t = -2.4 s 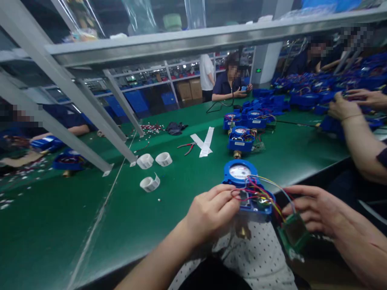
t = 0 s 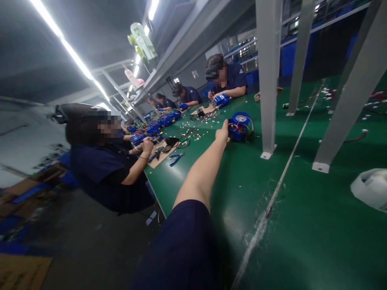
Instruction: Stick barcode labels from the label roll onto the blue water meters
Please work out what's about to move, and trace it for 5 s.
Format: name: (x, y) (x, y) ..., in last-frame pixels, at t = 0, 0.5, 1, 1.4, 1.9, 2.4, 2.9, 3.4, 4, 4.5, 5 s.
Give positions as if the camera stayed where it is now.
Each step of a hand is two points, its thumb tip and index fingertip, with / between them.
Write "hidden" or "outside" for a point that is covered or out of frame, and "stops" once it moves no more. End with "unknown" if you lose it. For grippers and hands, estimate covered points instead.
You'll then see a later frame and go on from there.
blue water meter: hidden (209, 203) outside hidden hidden hidden hidden hidden hidden hidden hidden

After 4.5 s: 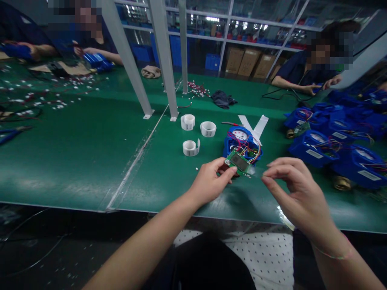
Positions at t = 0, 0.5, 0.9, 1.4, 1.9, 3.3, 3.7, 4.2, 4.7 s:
green circuit board with display: (239, 164) (237, 163) (239, 163) (283, 139) (284, 140) (261, 168) (283, 155) (282, 150) (260, 169)
left hand: (237, 169)/(236, 173) (238, 170)/(233, 173) (241, 169)/(236, 172) (242, 170)/(240, 166) (241, 170)/(240, 168) (231, 175)/(228, 177) (232, 175)/(228, 177) (231, 175)/(227, 178) (228, 177)/(224, 178)
right hand: (267, 180)/(268, 179) (290, 208)/(301, 199) (251, 191)/(259, 180) (288, 154)/(287, 151) (294, 151)/(286, 153) (253, 183)/(285, 165) (277, 165)/(287, 159) (286, 157)/(283, 160) (250, 182)/(274, 168)

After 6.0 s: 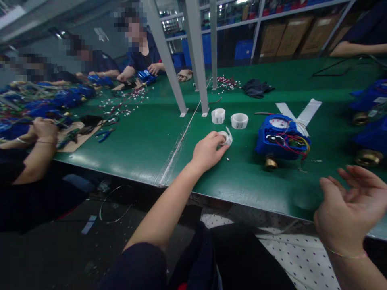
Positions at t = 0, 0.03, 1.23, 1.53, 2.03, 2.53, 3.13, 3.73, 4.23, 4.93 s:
blue water meter: (281, 139) (281, 139) (281, 139) (281, 139) (281, 139) (281, 139) (281, 139) (281, 139) (281, 139) (287, 162)
white barcode label roll: (224, 139) (226, 141) (262, 195) (259, 195) (258, 195) (257, 198) (262, 199) (222, 134) (217, 135) (217, 135)
small barcode label: hidden hidden hidden hidden hidden hidden hidden (303, 204) (304, 215) (328, 172)
left hand: (229, 148)/(226, 148) (231, 149)/(228, 150) (266, 196)/(263, 195) (260, 192)/(258, 192) (260, 192)/(259, 191) (262, 200)/(262, 196) (271, 212)/(267, 198) (222, 143)/(222, 137) (256, 153)/(275, 141) (275, 173)/(289, 159)
right hand: (314, 182)/(352, 173) (314, 183)/(351, 174) (279, 214)/(277, 216) (278, 212)/(278, 216) (279, 213)/(274, 217) (281, 218)/(282, 208) (283, 219)/(283, 210) (316, 210)/(302, 203) (320, 221)/(305, 214) (351, 174)/(343, 176)

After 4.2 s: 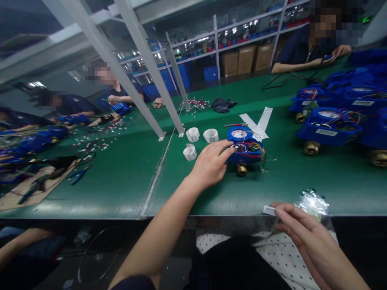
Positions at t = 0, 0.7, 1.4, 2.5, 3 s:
blue water meter: (244, 146) (250, 167) (246, 168) (249, 183) (240, 194)
small barcode label: (270, 210) (263, 171) (247, 163) (254, 195) hidden
left hand: (223, 163)/(234, 150) (234, 179)/(241, 165) (230, 179)/(236, 165) (231, 202)/(243, 189) (219, 209)/(234, 203)
right hand: (279, 213)/(272, 209) (274, 170)/(273, 171) (255, 162)/(256, 161) (269, 194)/(281, 190) (258, 234)/(269, 187)

